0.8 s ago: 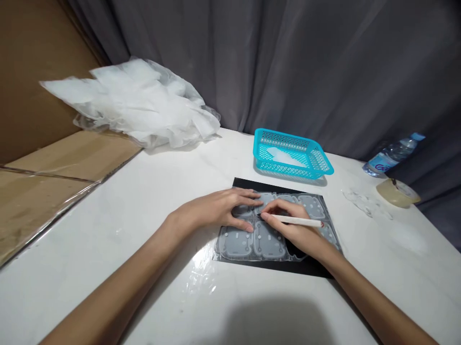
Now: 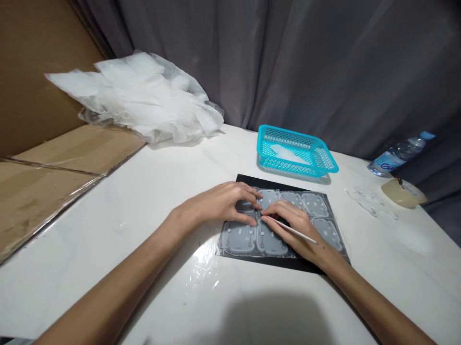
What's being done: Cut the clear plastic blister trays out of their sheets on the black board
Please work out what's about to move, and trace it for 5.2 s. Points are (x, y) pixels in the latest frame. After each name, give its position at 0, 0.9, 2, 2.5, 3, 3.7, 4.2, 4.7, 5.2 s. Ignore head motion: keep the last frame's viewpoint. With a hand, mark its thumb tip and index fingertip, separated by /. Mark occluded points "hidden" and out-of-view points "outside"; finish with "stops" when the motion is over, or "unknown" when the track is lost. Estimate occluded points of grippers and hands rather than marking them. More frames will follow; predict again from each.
white craft knife: (290, 229) (293, 228) (297, 233) (297, 232) (295, 222) (297, 236) (302, 251) (295, 239) (297, 234)
left hand: (257, 226)/(264, 212) (256, 226)/(263, 212) (256, 226)/(263, 212) (256, 227)/(263, 212) (257, 226)/(263, 211) (256, 226)/(262, 212) (256, 226)/(263, 212) (260, 222)/(258, 195) (263, 215)/(254, 187)
right hand: (267, 219)/(264, 221) (269, 220)/(266, 222) (271, 224)/(264, 223) (271, 224)/(265, 224) (268, 217)/(266, 219) (272, 223)/(265, 224) (275, 223)/(265, 223) (269, 222)/(262, 217) (270, 216)/(261, 210)

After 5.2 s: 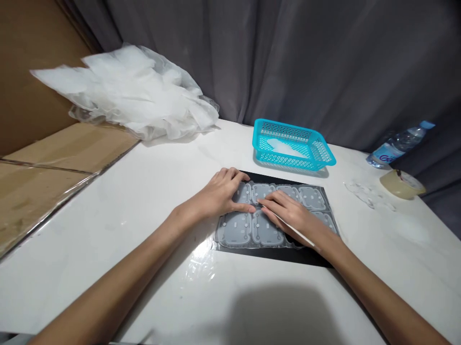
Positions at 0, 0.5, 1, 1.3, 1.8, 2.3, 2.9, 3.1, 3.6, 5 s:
white craft knife: (291, 228) (294, 224) (300, 222) (297, 236) (279, 237) (283, 235) (288, 234) (288, 233) (286, 230) (310, 223)
left hand: (257, 211)/(249, 183) (257, 210)/(244, 192) (257, 208)/(260, 199) (257, 206)/(256, 210) (260, 209)/(255, 209) (263, 208)/(263, 206) (261, 207)/(258, 209) (261, 208)/(260, 208) (260, 209)/(260, 209) (275, 195)/(265, 193)
right hand: (264, 211)/(256, 205) (268, 214)/(256, 205) (277, 201)/(275, 205) (270, 211)/(273, 217) (263, 210)/(265, 212) (269, 206)/(268, 211) (270, 208)/(268, 214) (269, 208)/(268, 212) (264, 206)/(267, 210) (279, 201)/(277, 203)

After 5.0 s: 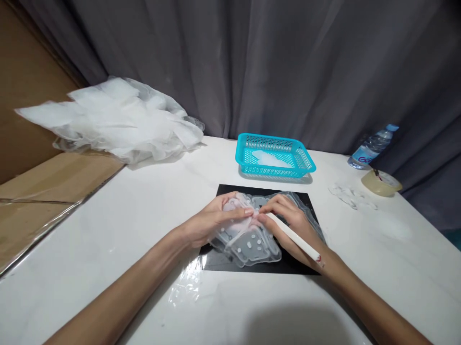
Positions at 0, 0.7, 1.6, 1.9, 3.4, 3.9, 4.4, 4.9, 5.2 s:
white craft knife: (290, 235) (294, 234) (295, 243) (298, 245) (286, 272) (284, 270) (274, 269) (294, 263) (295, 272)
left hand: (254, 211)/(247, 209) (260, 209)/(250, 208) (262, 218)/(250, 213) (261, 219)/(251, 214) (259, 218)/(254, 215) (261, 218)/(258, 214) (264, 219)/(253, 217) (261, 219)/(254, 215) (260, 220)/(254, 215)
right hand: (261, 216)/(258, 219) (263, 215)/(263, 218) (267, 223)/(267, 226) (267, 225)/(269, 229) (272, 227)/(266, 222) (273, 224)/(269, 222) (276, 222)/(265, 226) (284, 214)/(279, 218) (276, 227)/(272, 228)

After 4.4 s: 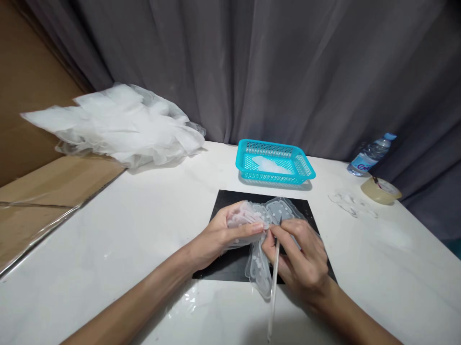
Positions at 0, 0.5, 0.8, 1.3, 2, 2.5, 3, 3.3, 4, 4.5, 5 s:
white craft knife: (274, 280) (295, 273) (296, 283) (310, 277) (313, 278) (313, 278) (310, 282) (315, 281) (289, 284) (293, 289) (293, 288)
left hand: (265, 227)/(253, 224) (262, 227)/(254, 222) (261, 229)/(254, 222) (261, 226)/(254, 220) (262, 228)/(255, 219) (263, 229)/(257, 219) (265, 230)/(258, 220) (260, 227)/(253, 218) (258, 234)/(264, 222) (256, 238)/(260, 226) (259, 235)/(259, 223)
right hand: (277, 230)/(266, 235) (285, 222)/(280, 226) (277, 235)/(272, 237) (274, 231)/(267, 230) (274, 233)/(267, 233) (274, 233)/(268, 236) (278, 232)/(272, 236) (280, 230)/(274, 235) (272, 240)/(268, 228) (276, 241)/(269, 235) (276, 240)/(271, 233)

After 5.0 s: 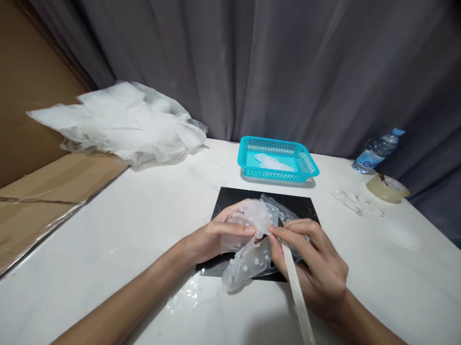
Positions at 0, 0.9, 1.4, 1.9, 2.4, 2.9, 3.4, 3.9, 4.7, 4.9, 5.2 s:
white craft knife: (295, 286) (284, 272) (325, 235) (286, 254) (275, 245) (299, 212) (286, 247) (266, 252) (278, 232) (300, 209) (336, 194)
clear plastic blister tray sheet: (258, 240) (255, 240) (263, 245) (256, 246) (259, 247) (256, 244) (253, 250) (254, 247) (257, 249) (254, 247) (256, 245)
single clear plastic blister tray: hidden (262, 209) (273, 212) (268, 216) (266, 215) (273, 212) (270, 225) (259, 234) (274, 239) (282, 224) (306, 214)
left hand: (260, 232)/(261, 220) (259, 236)/(253, 216) (254, 241)/(256, 227) (260, 218)/(259, 230) (258, 215)/(249, 234) (244, 204)/(234, 221) (265, 214)/(255, 229) (267, 215)/(265, 234) (266, 209)/(258, 221) (256, 205)/(246, 216) (251, 202)/(237, 202)
right hand: (278, 237)/(272, 230) (268, 234)/(258, 228) (293, 201)/(289, 204) (276, 214)/(271, 199) (271, 215)/(270, 222) (291, 198)/(288, 204) (274, 223)/(271, 226) (245, 239)/(269, 243) (277, 222)/(278, 234) (292, 209)/(295, 221) (311, 195)/(312, 211)

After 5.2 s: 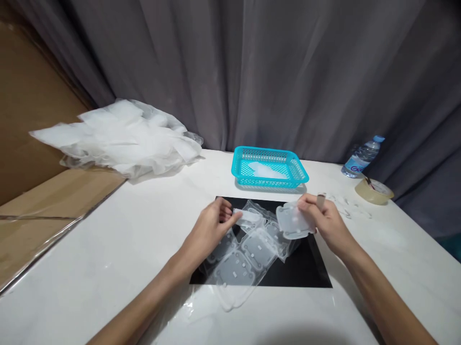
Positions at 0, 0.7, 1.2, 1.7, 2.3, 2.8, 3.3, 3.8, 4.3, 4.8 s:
white craft knife: (321, 201) (312, 218) (304, 232) (288, 230) (293, 246) (299, 255) (299, 244) (294, 254) (302, 261) (295, 270)
single clear plastic blister tray: (295, 220) (262, 234) (265, 230) (256, 234) (261, 246) (268, 249) (262, 238) (257, 240) (266, 247) (269, 242)
left hand: (244, 211)/(232, 211) (261, 234)/(254, 235) (253, 224)/(243, 224) (257, 224)/(246, 226) (262, 246)/(257, 236) (260, 241)/(259, 243) (258, 234)/(245, 231) (259, 232)/(257, 232) (262, 241)/(263, 241) (254, 251)/(278, 254)
right hand: (298, 203)/(301, 218) (274, 229)/(274, 227) (277, 224)/(280, 218) (268, 233)/(271, 229) (272, 237)/(265, 232) (274, 242)/(269, 234) (276, 237)/(274, 234) (273, 237)/(272, 234) (279, 237)/(275, 235) (284, 239)/(274, 234)

